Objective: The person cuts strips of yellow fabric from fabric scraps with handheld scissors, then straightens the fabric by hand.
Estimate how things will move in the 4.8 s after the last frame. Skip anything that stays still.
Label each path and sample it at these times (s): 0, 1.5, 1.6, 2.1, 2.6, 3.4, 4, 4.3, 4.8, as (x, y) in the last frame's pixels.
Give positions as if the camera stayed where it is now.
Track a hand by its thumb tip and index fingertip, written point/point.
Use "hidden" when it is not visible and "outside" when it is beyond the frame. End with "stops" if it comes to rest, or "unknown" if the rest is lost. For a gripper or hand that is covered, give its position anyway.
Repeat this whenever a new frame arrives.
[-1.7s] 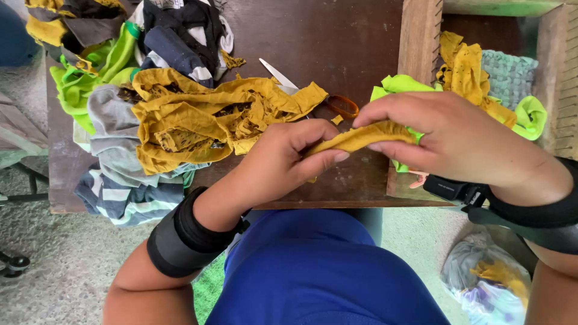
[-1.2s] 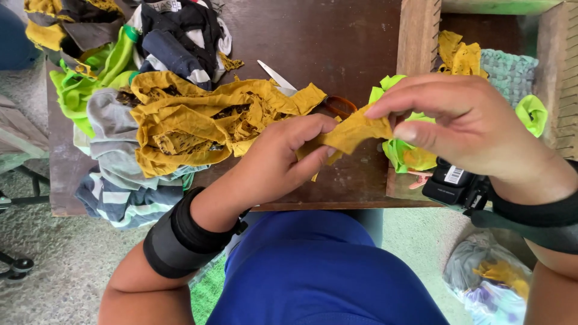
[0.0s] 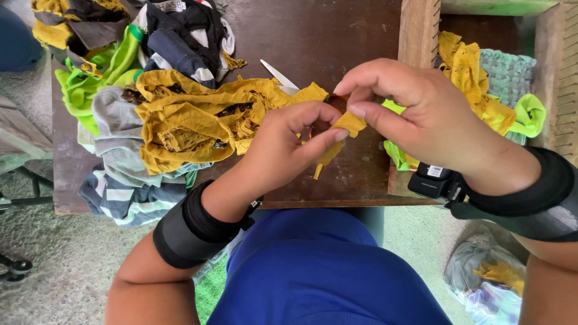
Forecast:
orange-handled scissors: (303, 94) (307, 89) (308, 88) (312, 37) (302, 78) (304, 44) (337, 46) (350, 46) (329, 104)
short yellow fabric strip: (343, 131) (265, 120) (263, 117) (276, 113) (321, 89) (299, 77) (318, 92) (337, 105) (264, 86)
left hand: (346, 138)/(339, 125) (261, 129)/(257, 121) (261, 128)/(257, 120) (275, 124)/(268, 114) (321, 98)/(328, 84) (296, 62)/(301, 46) (318, 100)/(315, 78) (334, 124)/(324, 105) (273, 99)/(256, 64)
right hand: (356, 113)/(345, 89) (312, 84)/(311, 79) (327, 92)/(327, 83) (335, 59)/(337, 39) (345, 104)/(340, 81) (337, 93)/(327, 24) (332, 88)/(339, 27) (337, 81)/(358, 39) (341, 149)/(335, 98)

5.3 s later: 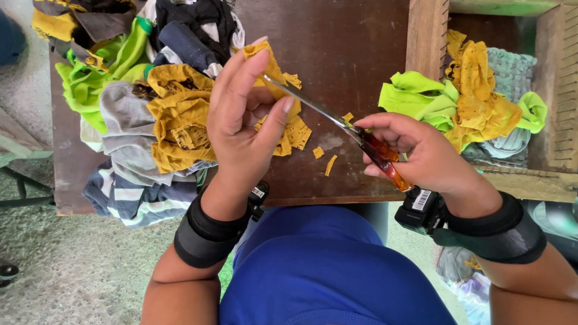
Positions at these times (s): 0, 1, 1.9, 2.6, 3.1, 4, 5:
orange-handled scissors: (350, 132) (346, 134) (341, 131) (336, 130) (333, 127) (329, 129) (321, 127)
short yellow fabric strip: (274, 81) (280, 83) (281, 100) (272, 95) (275, 86) (277, 89) (268, 86)
left hand: (285, 101)/(260, 64) (296, 107)/(260, 51) (281, 97)/(245, 42) (268, 91)/(256, 79) (271, 89)/(252, 72) (264, 86)/(258, 83) (261, 90)/(253, 90)
right hand: (367, 172)/(358, 128) (359, 177)/(354, 130) (354, 175)/(351, 131) (347, 176)/(349, 129) (344, 176)/(348, 122) (342, 174)/(342, 124) (339, 179)/(334, 126)

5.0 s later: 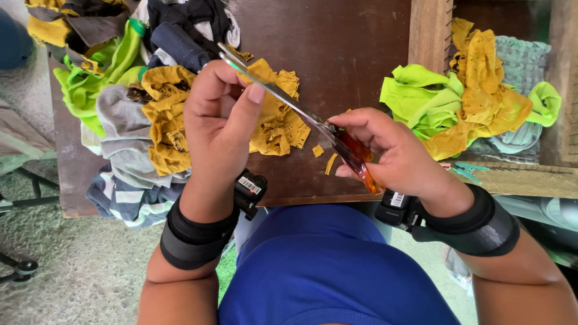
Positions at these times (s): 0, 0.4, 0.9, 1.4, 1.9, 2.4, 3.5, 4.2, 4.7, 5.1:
orange-handled scissors: (321, 125) (323, 135) (326, 139) (321, 133) (341, 32) (318, 42) (283, 71) stops
short yellow fabric strip: (265, 86) (267, 93) (268, 101) (269, 100) (282, 86) (291, 78) (366, 106) (361, 105) (290, 71) (277, 53)
long yellow fabric strip: (480, 68) (480, 68) (480, 68) (480, 68) (480, 68) (480, 68) (480, 68) (475, 59) outside (375, 7)
left hand: (259, 89)/(250, 89) (263, 97)/(250, 93) (266, 107)/(251, 107) (272, 107)/(264, 109) (283, 86)/(276, 84) (291, 83)/(283, 83) (368, 116)/(356, 114) (362, 111)/(351, 121) (329, 92)/(313, 62) (313, 87)/(291, 70)
right hand: (339, 178)/(334, 125) (342, 181)/(334, 131) (345, 186)/(333, 135) (340, 180)/(330, 130) (356, 88)/(377, 31) (327, 60)/(333, 44) (387, 98)/(390, 91) (478, 86)/(481, 81) (569, 6)/(559, 8) (523, 46)/(512, 47)

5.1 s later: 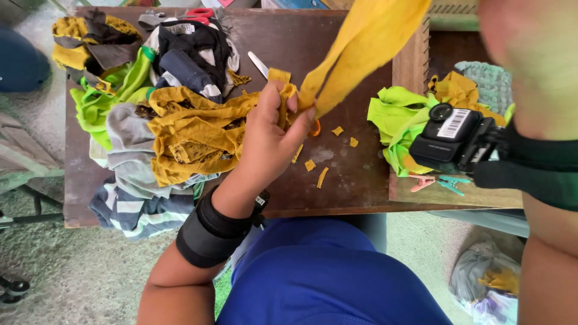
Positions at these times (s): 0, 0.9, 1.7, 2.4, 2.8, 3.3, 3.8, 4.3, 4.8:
orange-handled scissors: (287, 97) (287, 97) (287, 97) (287, 97) (287, 97) (282, 92) (299, 89) (393, 114) (400, 139)
short yellow fabric strip: (280, 83) (288, 142) (257, 146) (263, 143) (266, 141) (234, 156) (250, 152) (274, 148) (286, 158)
long yellow fabric strip: (366, 45) (419, 86) (341, 136) (297, 146) (299, 157) (267, 169) (269, 172) (294, 164) (312, 166)
left hand: (313, 112)/(293, 98) (308, 144)/(292, 130) (284, 143)/(264, 143) (293, 139)/(280, 126) (292, 140)/(276, 140) (258, 147)/(239, 158) (270, 148)/(255, 156) (276, 147)/(286, 131) (300, 149)/(296, 132)
right hand: (499, 75)/(489, 75) (543, 36)/(525, 44) (402, 148)/(399, 129) (329, 146)/(334, 132) (293, 121)/(292, 117) (296, 123)/(294, 107) (313, 103)/(312, 91) (460, 145)/(426, 103) (470, 161)/(431, 124)

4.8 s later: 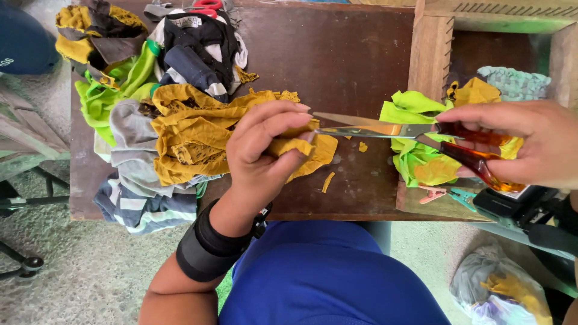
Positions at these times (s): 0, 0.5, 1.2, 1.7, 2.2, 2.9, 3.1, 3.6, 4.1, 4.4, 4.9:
orange-handled scissors: (412, 132) (405, 138) (408, 159) (399, 167) (396, 168) (393, 174) (391, 173) (387, 176) (379, 174) (378, 109) (398, 79)
short yellow fabric strip: (291, 146) (294, 152) (301, 163) (310, 173) (312, 177) (316, 180) (318, 180) (320, 181) (325, 180) (316, 159) (323, 158)
long yellow fabric strip: (316, 155) (321, 154) (327, 142) (324, 143) (323, 140) (325, 141) (326, 141) (325, 141) (326, 140) (326, 141) (330, 149)
small yellow fabric offcut: hidden hidden hidden hidden hidden hidden hidden hidden hidden (331, 109) (306, 94)
left hand: (305, 137)/(302, 118) (309, 146)/(317, 123) (309, 164)/(317, 147) (316, 171)/(325, 160) (310, 176)/(331, 159) (314, 180)/(332, 166) (316, 178)/(331, 164) (324, 181)/(337, 166) (329, 178)/(339, 163) (329, 159)/(327, 125) (322, 155)/(337, 137)
right hand: (486, 158)/(447, 117) (478, 160)/(433, 121) (480, 173)/(430, 143) (467, 184)/(419, 152) (468, 187)/(421, 153) (459, 192)/(410, 163) (454, 193)/(408, 163) (446, 201)/(402, 166) (424, 206)/(391, 166) (415, 152)/(397, 109) (422, 95)/(411, 82)

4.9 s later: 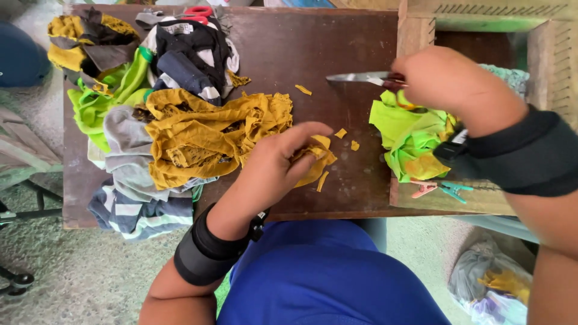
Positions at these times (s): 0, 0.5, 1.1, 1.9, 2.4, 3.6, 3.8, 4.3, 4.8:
orange-handled scissors: (384, 79) (396, 94) (390, 103) stops
short yellow fabric strip: (314, 158) (329, 152) (342, 139) (329, 131) (326, 161) (340, 120) (346, 123) (336, 135) (346, 140)
long yellow fabric strip: (321, 149) (329, 163) (306, 153) (323, 163) (305, 178) (317, 163) (321, 162) (314, 165) (315, 164)
left hand: (313, 156)/(327, 137) (322, 151)/(331, 142) (322, 147)/(327, 137) (319, 128)/(317, 128) (306, 136)/(317, 122) (325, 136)/(319, 128) (339, 139)/(328, 132) (328, 138)/(332, 123) (334, 146)/(337, 138)
right hand: (408, 93)/(397, 81) (429, 89)/(419, 67) (367, 131)/(361, 123) (347, 145)/(340, 127) (345, 169)/(336, 157) (345, 114)/(333, 111) (342, 124)/(339, 105) (344, 138)/(321, 110) (348, 140)/(343, 126)

